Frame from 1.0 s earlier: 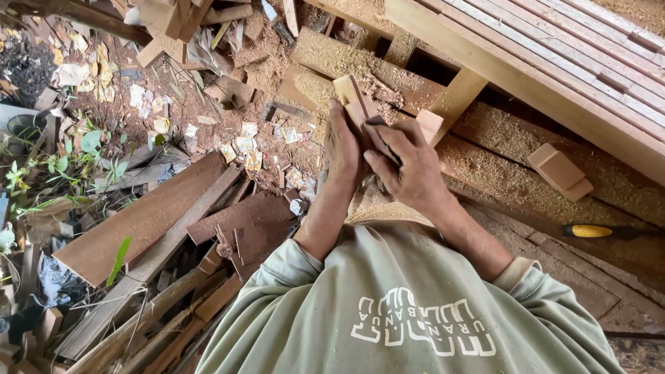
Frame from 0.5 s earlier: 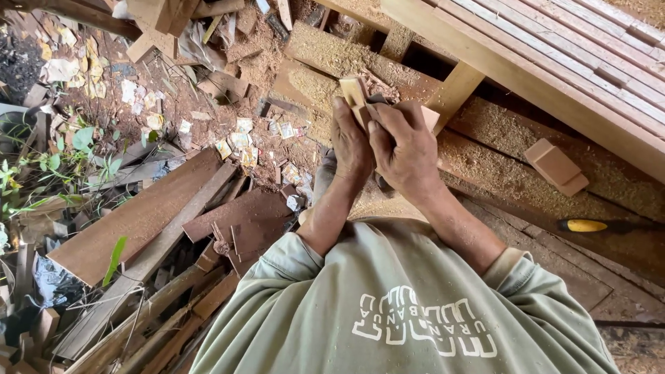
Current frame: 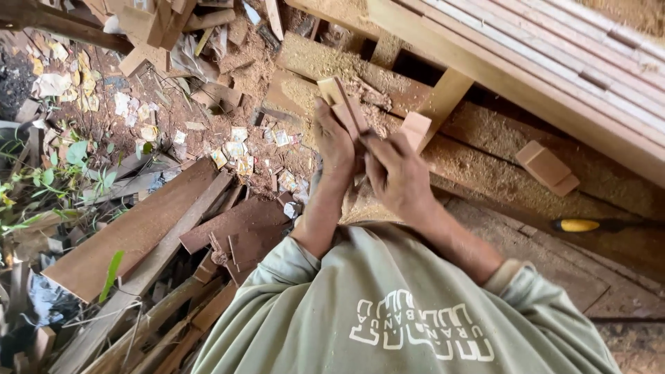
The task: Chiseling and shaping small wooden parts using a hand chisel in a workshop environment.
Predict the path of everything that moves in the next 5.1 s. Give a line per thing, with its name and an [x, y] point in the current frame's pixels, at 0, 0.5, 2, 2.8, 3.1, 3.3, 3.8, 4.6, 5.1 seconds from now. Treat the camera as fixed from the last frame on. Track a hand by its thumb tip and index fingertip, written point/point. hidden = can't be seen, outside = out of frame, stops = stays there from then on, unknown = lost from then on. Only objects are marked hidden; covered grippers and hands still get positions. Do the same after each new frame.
small wooden block with tenon ends: [343, 108] [349, 108] [415, 133] [412, 132] stops
small wooden block with tenon ends: [547, 168] [547, 168] [547, 160] [411, 135] [353, 133] [339, 129] [331, 120] [325, 124] [337, 122]
dark folded sandpaper: [368, 145] [371, 139] [561, 156] [436, 136] [402, 136] [374, 154] [364, 122] [361, 152] [385, 118]
left hand: [330, 103]/[359, 107] [330, 106]/[345, 102] [435, 148]/[400, 124] [407, 119]/[412, 113] [342, 111]/[351, 116] [324, 113]/[331, 111] [336, 110]/[347, 115] [315, 112]/[333, 109] [320, 111]/[344, 88]
right hand: [368, 147]/[362, 138] [373, 152]/[367, 144] [542, 179]/[559, 148] [414, 153]/[428, 119] [392, 154]/[391, 124] [368, 170]/[364, 140] [364, 131]/[356, 114] [358, 169]/[356, 159] [375, 128]/[378, 108]

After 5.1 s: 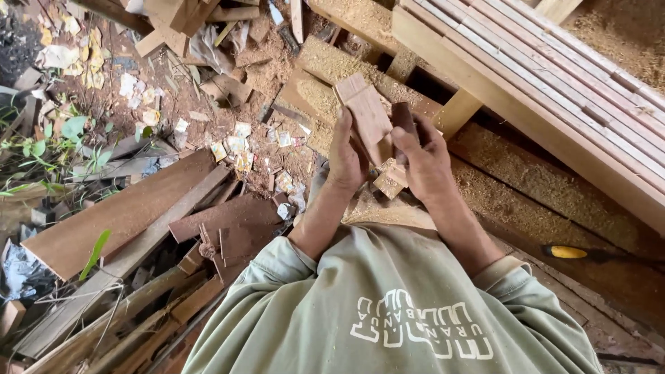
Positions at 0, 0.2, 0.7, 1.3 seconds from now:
dark folded sandpaper: [403, 125] [405, 124] [390, 152] [379, 148]
left hand: [342, 110]/[365, 93] [345, 114]/[367, 100] [333, 105]/[357, 111] [338, 112]/[365, 117]
right hand: [393, 132]/[397, 115] [385, 139]/[399, 110] [388, 164]/[387, 147] [377, 160]/[372, 149]

